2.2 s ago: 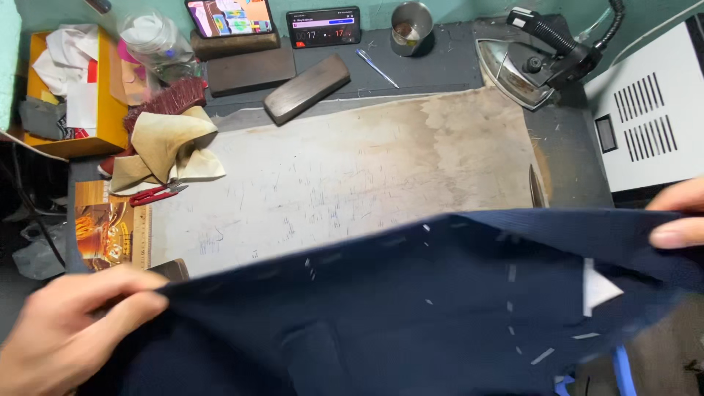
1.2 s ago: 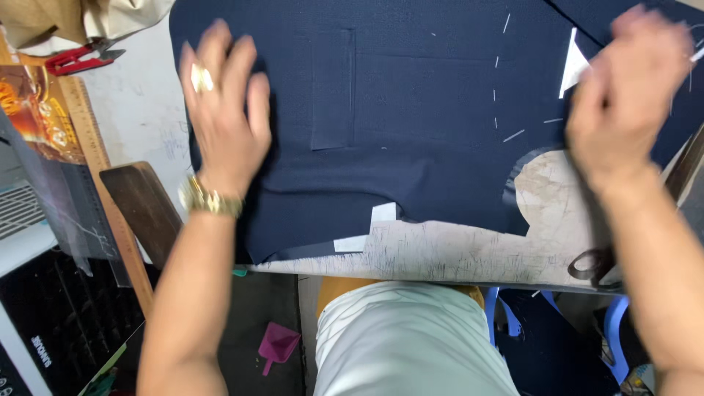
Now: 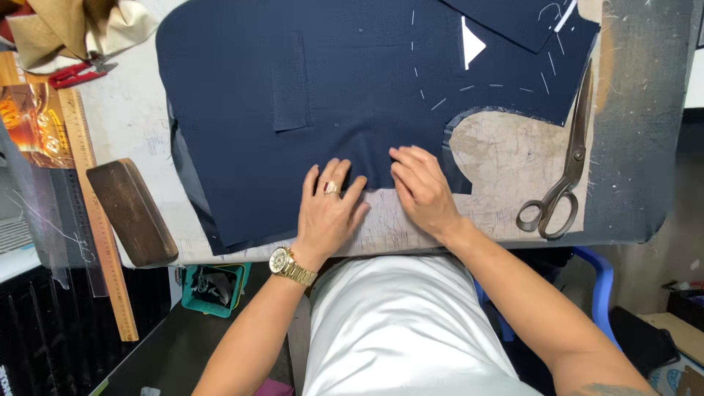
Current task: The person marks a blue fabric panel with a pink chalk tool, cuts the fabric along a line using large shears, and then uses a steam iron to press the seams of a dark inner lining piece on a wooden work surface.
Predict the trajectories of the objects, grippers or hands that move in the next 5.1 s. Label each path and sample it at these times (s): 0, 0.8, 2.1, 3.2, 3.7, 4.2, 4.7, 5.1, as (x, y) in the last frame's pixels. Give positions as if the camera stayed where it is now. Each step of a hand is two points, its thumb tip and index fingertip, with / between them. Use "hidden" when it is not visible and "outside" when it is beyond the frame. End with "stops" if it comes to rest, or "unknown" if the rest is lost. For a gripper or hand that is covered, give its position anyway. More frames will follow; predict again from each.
left hand: (362, 199)/(361, 176) (279, 99)/(279, 74) (305, 31)/outside (332, 193)/(334, 178) (314, 187)/(315, 171) (281, 181)/(276, 165) (338, 176)/(341, 159) (319, 186)/(325, 172)
right hand: (392, 173)/(388, 168) (430, 69)/(441, 52) (426, 46)/(435, 31) (356, 214)/(346, 197) (357, 210)/(355, 199) (357, 212)/(354, 204) (376, 173)/(374, 164) (364, 221)/(357, 208)

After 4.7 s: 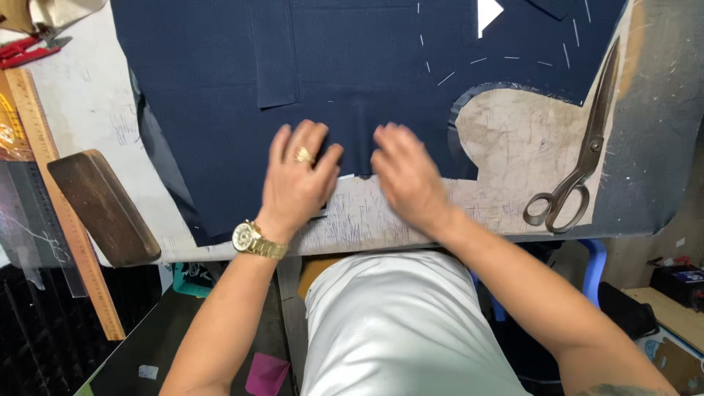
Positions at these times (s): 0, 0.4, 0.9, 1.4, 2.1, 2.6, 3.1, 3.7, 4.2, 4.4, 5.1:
large metal tailor's shears: (591, 154) (591, 154) (591, 154) (591, 154) (550, 214) (435, 224) (463, 178) (457, 178) (403, 268) (354, 282) (320, 283)
left hand: (333, 165)/(337, 147) (312, 178)/(318, 162) (300, 196)/(309, 173) (298, 200)/(309, 180) (306, 202)/(316, 186) (312, 203)/(309, 190) (309, 204)/(310, 189) (309, 202)/(310, 187) (301, 215)/(308, 205) (301, 221)/(305, 205) (287, 222)/(298, 206)
right hand: (376, 163)/(373, 153) (362, 217)/(355, 202) (351, 211)/(348, 196) (511, 188)/(510, 194) (523, 232)/(523, 256) (456, 265)/(455, 260) (493, 204)/(492, 203) (490, 205)/(499, 201) (422, 311)/(422, 310) (364, 325)/(360, 321) (304, 324)/(312, 309)

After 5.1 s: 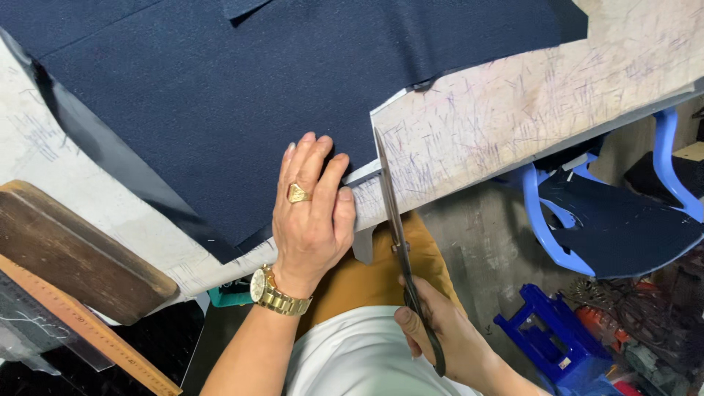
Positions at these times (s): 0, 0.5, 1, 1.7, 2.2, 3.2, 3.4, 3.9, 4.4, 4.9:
navy blue jacket panel with lining: (286, 49) (286, 49) (286, 49) (286, 49) (286, 49) (286, 49) (286, 49) outside outside outside
large metal tailor's shears: (403, 253) (397, 252) (397, 251) (393, 244) (416, 249) outside outside outside stops
left hand: (338, 187)/(345, 159) (340, 188)/(345, 159) (339, 188)/(346, 159) (338, 186)/(344, 159) (339, 187)/(345, 161) (341, 90)/(367, 46) (339, 69)/(355, 43) (358, 77)/(373, 48) (344, 87)/(365, 46) (355, 112)/(378, 81)
right hand: (397, 310)/(392, 286) (387, 308)/(389, 286) (385, 307)/(384, 295) (379, 303)/(383, 292) (406, 302)/(390, 284) (661, 59)/(698, 32) (668, 52)/outside (477, 23)/outside (398, 45)/(387, 36) (429, 59)/(422, 57)

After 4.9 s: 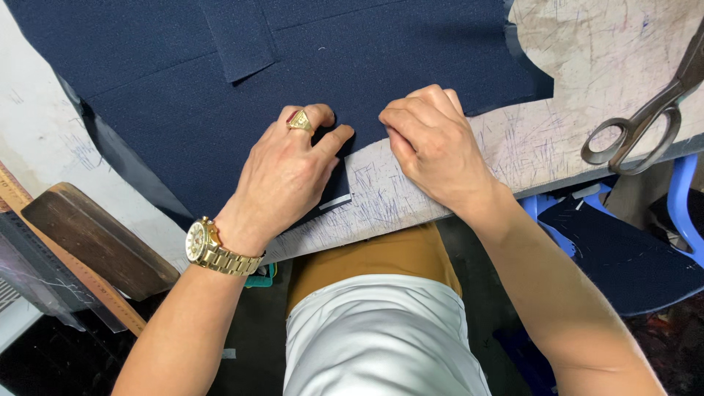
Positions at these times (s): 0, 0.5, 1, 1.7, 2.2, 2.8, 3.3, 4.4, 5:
navy blue jacket panel with lining: (303, 49) (301, 49) (301, 49) (301, 49) (301, 49) (295, 13) outside outside outside
large metal tailor's shears: (682, 79) (682, 79) (686, 81) (429, 268) (416, 264) (450, 266) outside outside outside
left hand: (326, 156)/(344, 134) (329, 155)/(357, 139) (328, 156)/(366, 132) (327, 154)/(367, 130) (332, 153)/(368, 131) (323, 169)/(342, 141) (209, 207)/(208, 225) outside unknown
right hand: (388, 120)/(379, 120) (407, 135)/(398, 131) (611, 150)/(640, 127) (435, 307)/(429, 305) (417, 302)/(412, 293) (458, 296)/(450, 276) (625, 78)/(662, 82) unknown

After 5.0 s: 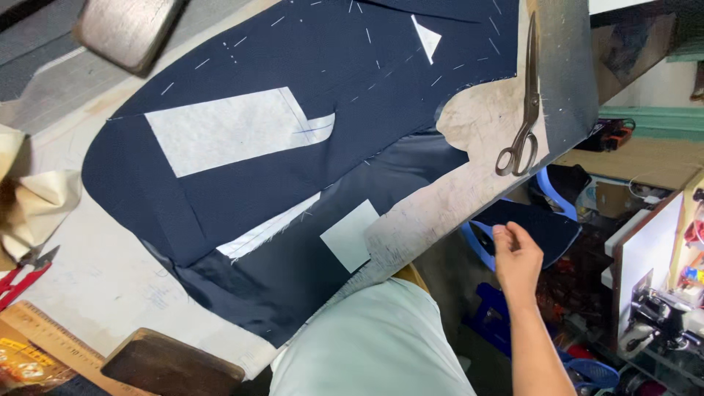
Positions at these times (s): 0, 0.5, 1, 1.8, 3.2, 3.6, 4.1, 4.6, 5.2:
navy blue jacket panel with lining: (303, 160) (303, 160) (303, 160) (303, 160) (338, 149) (339, 145) (327, 136) (327, 135) (337, 121)
pink tailor's chalk: outside (87, 251) (375, 225) (384, 219) (357, 234) (357, 235) (380, 222) (379, 216) (326, 248)
right hand: (496, 231)/(507, 226) (398, 193)/(397, 191) (388, 199)/(391, 197) (388, 200)/(389, 199) (393, 219)/(388, 213) (390, 209)/(380, 212) (371, 194)/(353, 180) (368, 195)/(353, 179) (391, 200)/(374, 185)

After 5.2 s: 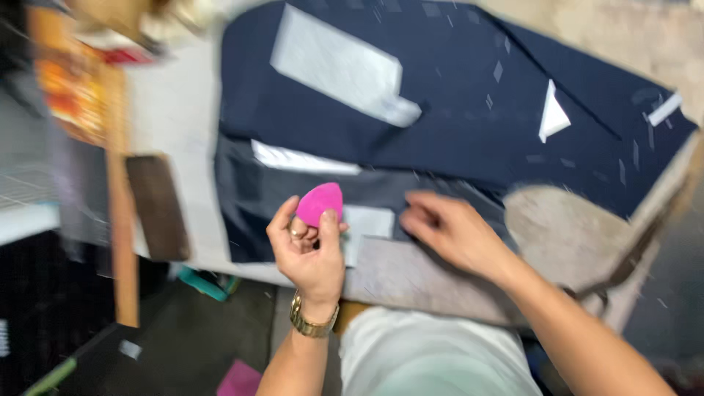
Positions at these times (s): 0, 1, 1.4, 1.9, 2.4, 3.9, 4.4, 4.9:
navy blue jacket panel with lining: (424, 132) (424, 132) (424, 132) (424, 132) (424, 132) (338, 79) (454, 307) (417, 327)
large metal tailor's shears: (627, 264) (635, 269) (691, 263) (652, 269) stops
right hand: (408, 226)/(406, 204) (605, 278)/(631, 283) (637, 254)/(654, 253) (415, 264)/(418, 255) (548, 145)/(551, 140) (568, 337)/(597, 295) outside outside

